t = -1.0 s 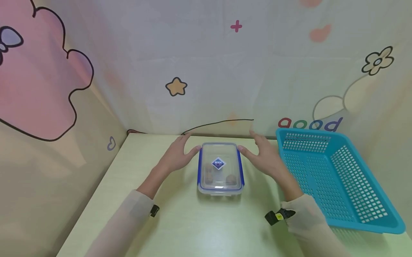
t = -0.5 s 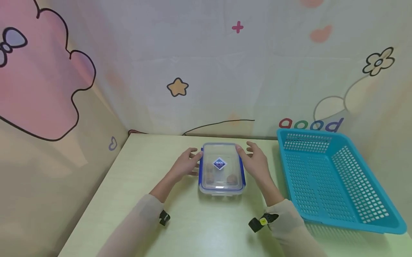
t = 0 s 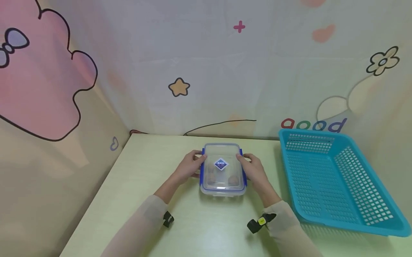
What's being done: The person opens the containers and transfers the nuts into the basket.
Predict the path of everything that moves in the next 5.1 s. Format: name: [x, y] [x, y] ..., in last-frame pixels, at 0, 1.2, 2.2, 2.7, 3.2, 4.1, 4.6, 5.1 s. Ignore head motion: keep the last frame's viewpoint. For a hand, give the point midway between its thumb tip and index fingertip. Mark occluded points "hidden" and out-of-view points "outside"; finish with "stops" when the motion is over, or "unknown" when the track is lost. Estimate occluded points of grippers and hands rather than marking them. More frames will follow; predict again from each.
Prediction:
left hand: [207, 152] [205, 153] [205, 153] [207, 155] [206, 154] [200, 149] [204, 156] [205, 161]
right hand: [241, 153] [237, 155] [236, 153] [234, 156] [234, 156] [235, 156] [238, 157] [237, 161]

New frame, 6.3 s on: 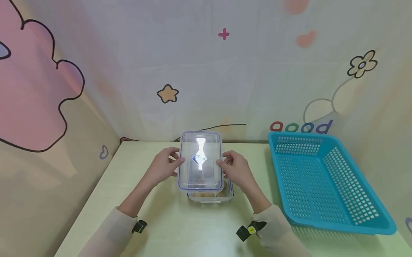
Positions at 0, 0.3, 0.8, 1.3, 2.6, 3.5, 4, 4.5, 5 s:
clear plastic lid with blue seal: [201, 161] [193, 154] [179, 146] [164, 138] [147, 167] [147, 178] stops
left hand: [186, 153] [178, 149] [163, 135] [147, 129] [138, 159] [137, 171] stops
right hand: [221, 156] [214, 152] [201, 146] [190, 145] [173, 166] [171, 176] [172, 178] [172, 180] [167, 181]

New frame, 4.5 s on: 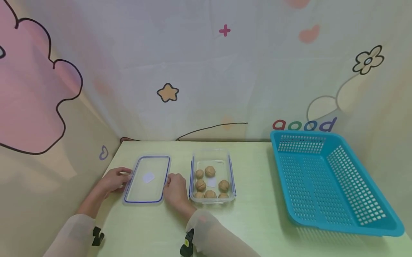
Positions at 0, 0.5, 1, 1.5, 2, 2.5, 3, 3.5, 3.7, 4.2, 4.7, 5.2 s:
left hand: [138, 172] [138, 171] [147, 158] [177, 153] [194, 154] [198, 154] stops
right hand: [173, 181] [168, 182] [160, 181] [183, 172] [209, 161] [210, 163] [210, 166] stops

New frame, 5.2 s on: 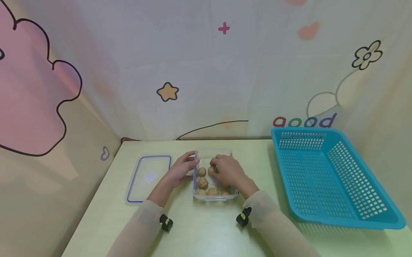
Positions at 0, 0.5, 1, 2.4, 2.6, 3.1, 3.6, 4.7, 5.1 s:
clear plastic container with blue latches: [215, 176] [215, 176] [215, 176] [216, 175] [216, 175] [216, 175] [216, 175] [218, 177] [227, 179]
walnut: [212, 171] [213, 169] [215, 165] [291, 150] [290, 150] [290, 156] [292, 167] [322, 214] [322, 214]
right hand: [212, 167] [212, 165] [216, 164] [287, 148] [287, 148] [287, 154] [288, 164] [247, 167] [221, 176]

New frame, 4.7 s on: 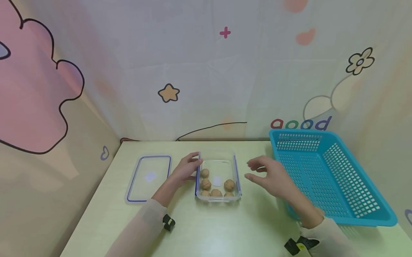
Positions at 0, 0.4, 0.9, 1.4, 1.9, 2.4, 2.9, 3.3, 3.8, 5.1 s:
clear plastic container with blue latches: [218, 177] [227, 179] [229, 180] stops
walnut: [206, 184] [206, 184] [218, 187] [218, 187] [223, 178] [251, 167] [281, 163] [290, 167] [290, 169] [321, 158]
left hand: [204, 155] [212, 156] [215, 157] stops
right hand: [246, 167] [221, 176] [217, 181] [217, 183] [222, 176] [249, 165] [278, 160] [286, 163] [286, 166] [233, 162]

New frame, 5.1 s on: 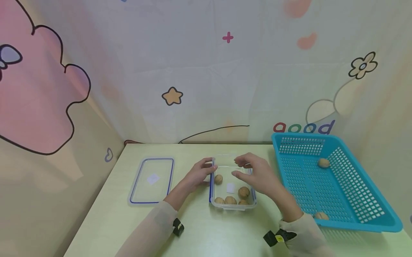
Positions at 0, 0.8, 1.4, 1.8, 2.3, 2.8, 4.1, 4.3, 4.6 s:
small walnut: [218, 179] [218, 179] [218, 181] [219, 182] [219, 182] [224, 179] [286, 162] [288, 165] [289, 168]
right hand: [235, 164] [220, 171] [218, 177] [219, 178] [220, 177] [223, 176] [281, 159] [284, 161] [285, 163]

